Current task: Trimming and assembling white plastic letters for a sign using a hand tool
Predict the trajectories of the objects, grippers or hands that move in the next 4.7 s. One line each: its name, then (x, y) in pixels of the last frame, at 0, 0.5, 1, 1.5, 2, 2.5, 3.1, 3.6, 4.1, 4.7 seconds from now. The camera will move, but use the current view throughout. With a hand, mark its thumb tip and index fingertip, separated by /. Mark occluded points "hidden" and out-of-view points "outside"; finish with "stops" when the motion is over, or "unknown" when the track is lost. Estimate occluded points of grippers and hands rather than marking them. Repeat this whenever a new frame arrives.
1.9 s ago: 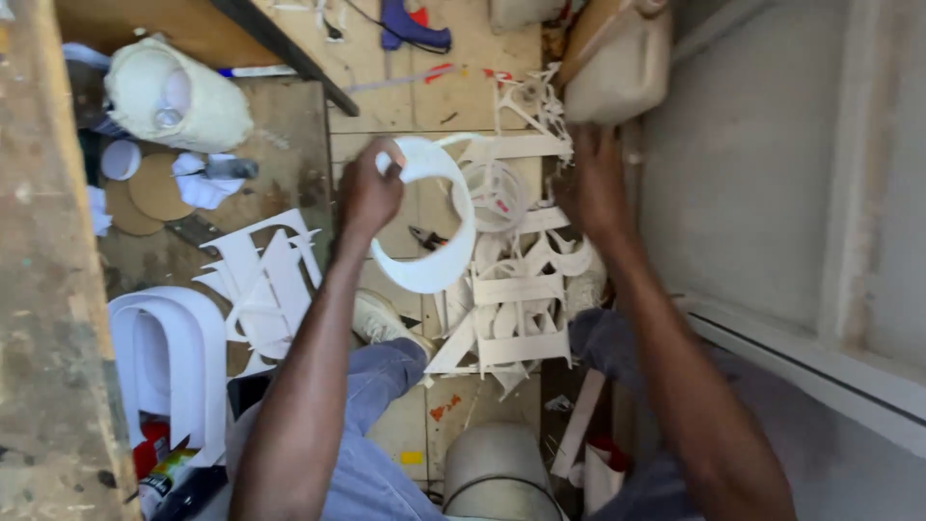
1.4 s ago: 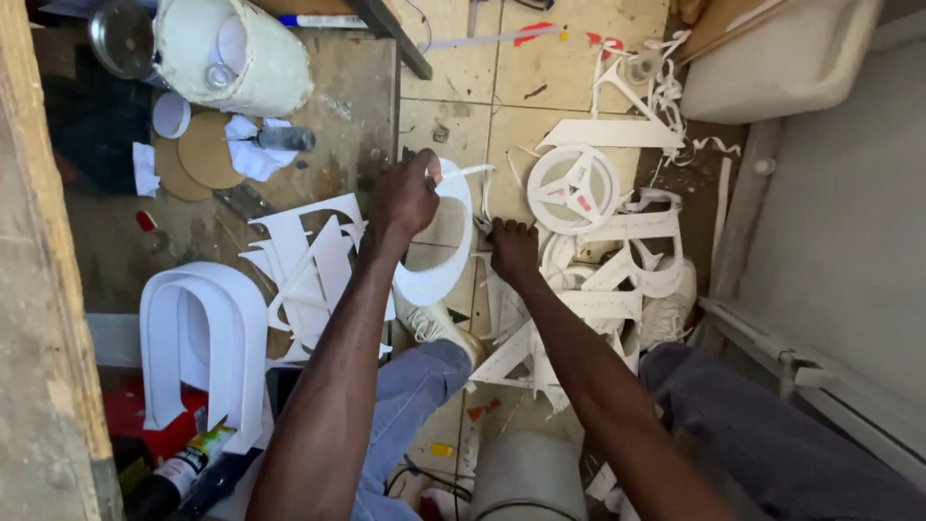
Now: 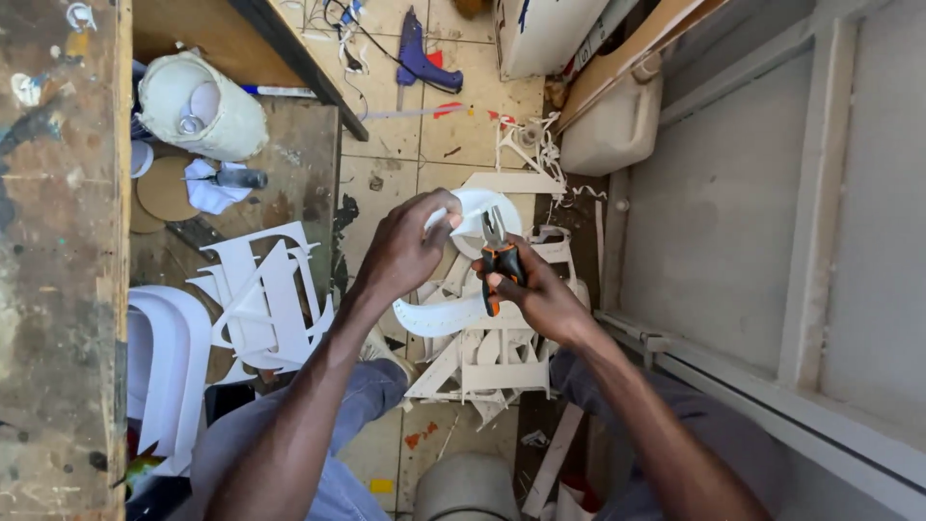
white plastic letter O: (456, 263) (455, 272) (461, 271) (465, 274) (465, 274) (463, 274) (455, 283) (461, 277) stops
thin white LED strip: (470, 214) (485, 231) (488, 227) (489, 226) (488, 225) (487, 226) (484, 233) (485, 232) hidden hidden
left hand: (450, 220)/(464, 216) (463, 232)/(476, 228) (468, 232)/(479, 226) (468, 229)/(479, 223) (466, 226)/(478, 226) (467, 228)/(478, 231) (475, 245)/(478, 249) (477, 235)/(474, 246) (475, 235)/(474, 247) (478, 237)/(485, 246)
right hand: (490, 277)/(488, 234) (493, 273)/(499, 237) (493, 267)/(510, 228) (490, 267)/(508, 228) (489, 264)/(505, 228) (492, 264)/(505, 226) (491, 273)/(490, 235) (490, 270)/(480, 234) (493, 270)/(490, 235) (494, 281)/(495, 245)

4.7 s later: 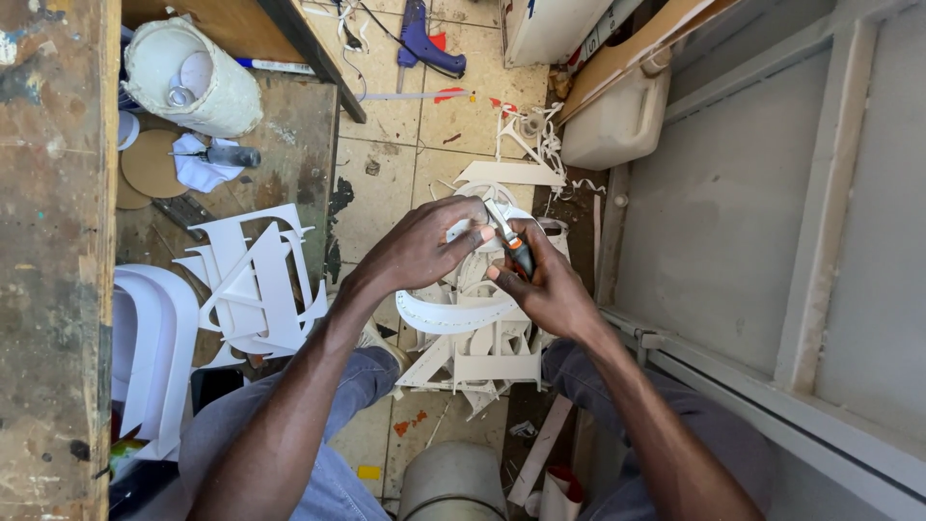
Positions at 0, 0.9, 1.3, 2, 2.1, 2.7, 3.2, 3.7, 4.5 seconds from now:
white plastic letter O: (463, 269) (475, 272) (472, 283) (487, 267) (491, 267) (509, 287) (510, 280) stops
orange and black pliers: (512, 243) (560, 217) (558, 220) (567, 223) (567, 225) (574, 199) (572, 204) (607, 193) (589, 197)
thin white LED strip: hidden hidden hidden (540, 193) (541, 193) (554, 157) (556, 173) (593, 155) (568, 162)
left hand: (480, 228)/(487, 237) (484, 242)/(494, 239) (484, 246)/(515, 196) (501, 229)/(508, 220) (501, 233)/(507, 226) (498, 231)/(517, 222) (497, 237)/(506, 232) (487, 227)/(506, 223) (480, 217)/(499, 213)
right hand: (494, 273)/(497, 237) (516, 240)/(535, 202) (525, 239)/(539, 201) (532, 229)/(556, 196) (535, 229)/(558, 199) (537, 231)/(569, 198) (544, 231)/(572, 197) (574, 216)/(597, 187) (565, 217)/(591, 189)

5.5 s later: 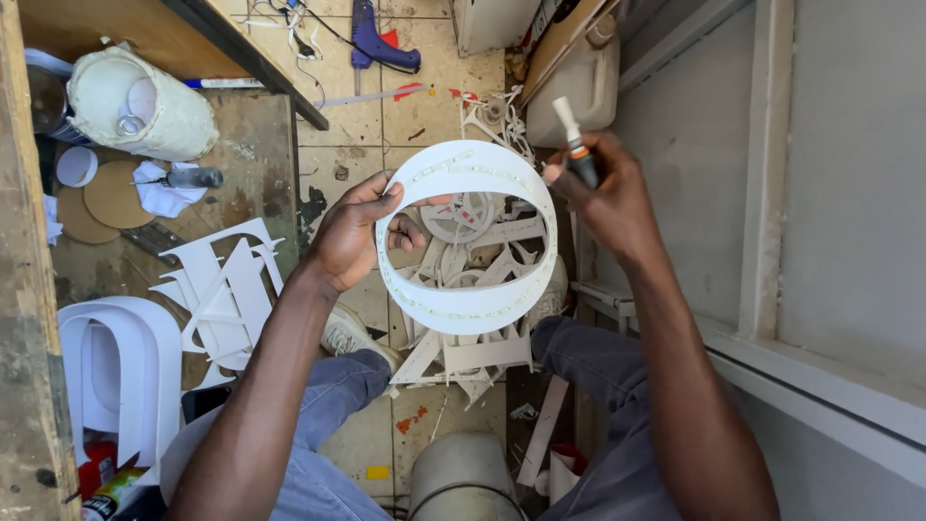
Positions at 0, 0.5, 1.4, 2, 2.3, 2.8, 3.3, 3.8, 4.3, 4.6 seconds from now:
white plastic letter O: (466, 237) (465, 244) (481, 251) (465, 214) (453, 194) (487, 286) (477, 325) stops
orange and black pliers: (577, 149) (546, 174) (545, 176) (596, 161) (606, 153) (630, 142) (573, 174) (531, 227) (511, 235) (526, 212)
thin white LED strip: (561, 113) (522, 137) (536, 153) (578, 129) (552, 180) (555, 170) (523, 204) (497, 207) (408, 192) (414, 209)
left hand: (399, 186)/(425, 180) (406, 190)/(429, 183) (430, 205)/(448, 181) (388, 176)/(410, 160) (376, 166)/(394, 151) (445, 254)/(447, 237) (465, 250)/(450, 224) (466, 221)/(483, 194) (390, 160)/(398, 160) (412, 202)/(416, 206)
right hand: (551, 175)/(569, 152) (520, 198)/(529, 172) (510, 187)/(549, 171) (561, 157)/(566, 159) (571, 155)/(589, 149) (593, 137)/(616, 130) (534, 183)/(542, 171) (509, 244)/(494, 219) (486, 248)/(478, 231) (507, 203)/(518, 182)

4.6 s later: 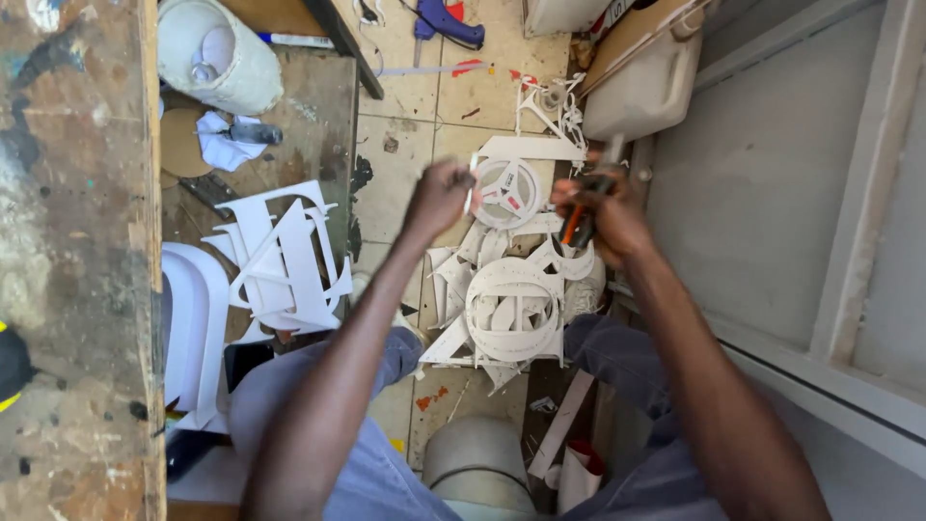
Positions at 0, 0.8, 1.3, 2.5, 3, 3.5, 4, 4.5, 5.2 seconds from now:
orange and black pliers: (590, 200) (415, 169) stops
thin white LED strip: (472, 185) (473, 238) (505, 231) (484, 192) (567, 204) (632, 231) (534, 211) (543, 203) (644, 157)
white plastic reel: (505, 191) (505, 191) (505, 191) (505, 191) (500, 201) (425, 177) (398, 225) stops
white plastic letter N: (532, 139) (532, 139) (532, 139) (532, 139) (532, 139) (532, 139) (532, 139) (534, 134) (577, 191)
left hand: (471, 177)/(474, 182) (479, 224)/(440, 217) (506, 213)/(503, 205) (458, 169)/(454, 157) (478, 191)/(452, 188) (412, 198)/(410, 192) (482, 201)/(476, 177) (497, 168)/(494, 140) (488, 210)/(518, 179)
right hand: (572, 189)/(584, 169) (466, 209)/(453, 204) (504, 217)/(495, 221) (565, 235)/(568, 228) (565, 223)/(555, 218) (623, 243)/(614, 238) (541, 208)/(534, 204) (552, 201)/(542, 196) (638, 172)/(621, 167)

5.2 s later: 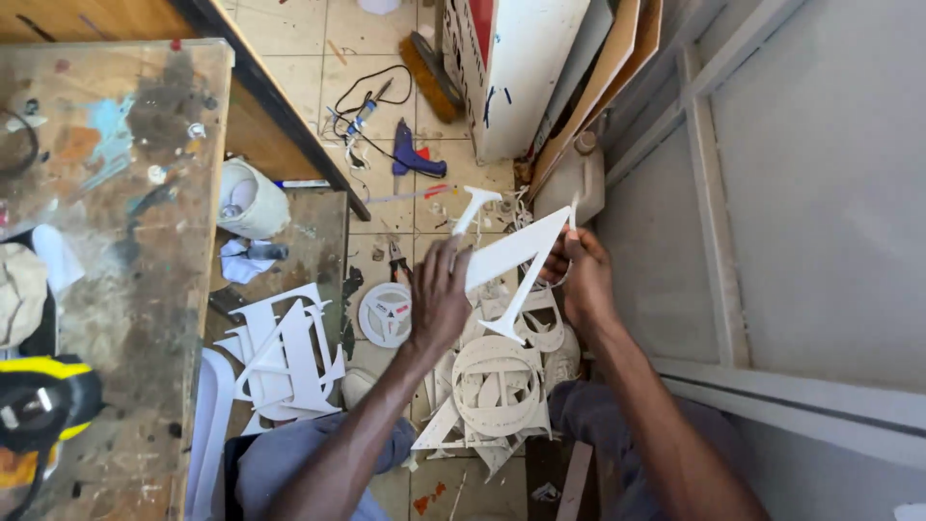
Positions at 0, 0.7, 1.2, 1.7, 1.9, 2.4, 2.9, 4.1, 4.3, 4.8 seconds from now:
thin white LED strip: (573, 220) (632, 218) (561, 213) (582, 192) (603, 185) (578, 193) (548, 226) (464, 296) stops
white plastic letter N: (509, 256) (429, 242) (497, 260) (528, 318) (530, 309) (523, 317) (501, 264) (529, 273) (523, 269) (526, 263)
left hand: (448, 285)/(468, 255) (465, 283)/(460, 257) (490, 312)/(499, 289) (509, 359)/(531, 327) (485, 308)/(489, 262) (414, 246)/(467, 254) (419, 245)/(430, 245) (458, 261)/(462, 264) stops
right hand: (571, 233)/(557, 231) (632, 224)/(613, 214) (579, 239)/(557, 238) (598, 223)/(580, 220) (615, 218)/(595, 213) (595, 224)/(576, 223) (559, 251)/(542, 256) (475, 305)/(459, 324) (473, 305)/(455, 322) (488, 292)/(492, 273)

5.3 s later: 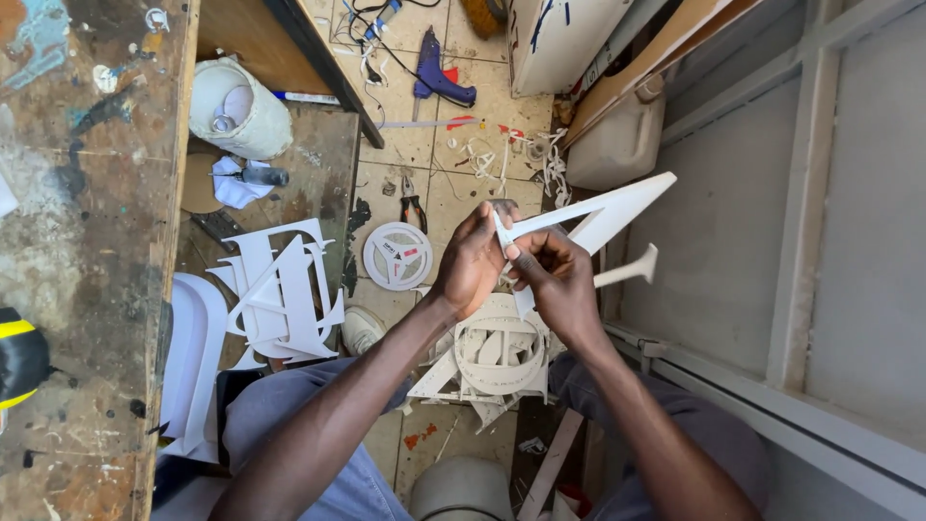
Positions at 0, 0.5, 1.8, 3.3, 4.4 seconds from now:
left hand: (489, 201)/(501, 225) (487, 206)/(501, 223) (500, 216)/(521, 227) (507, 208)/(512, 207) (512, 245)/(514, 225)

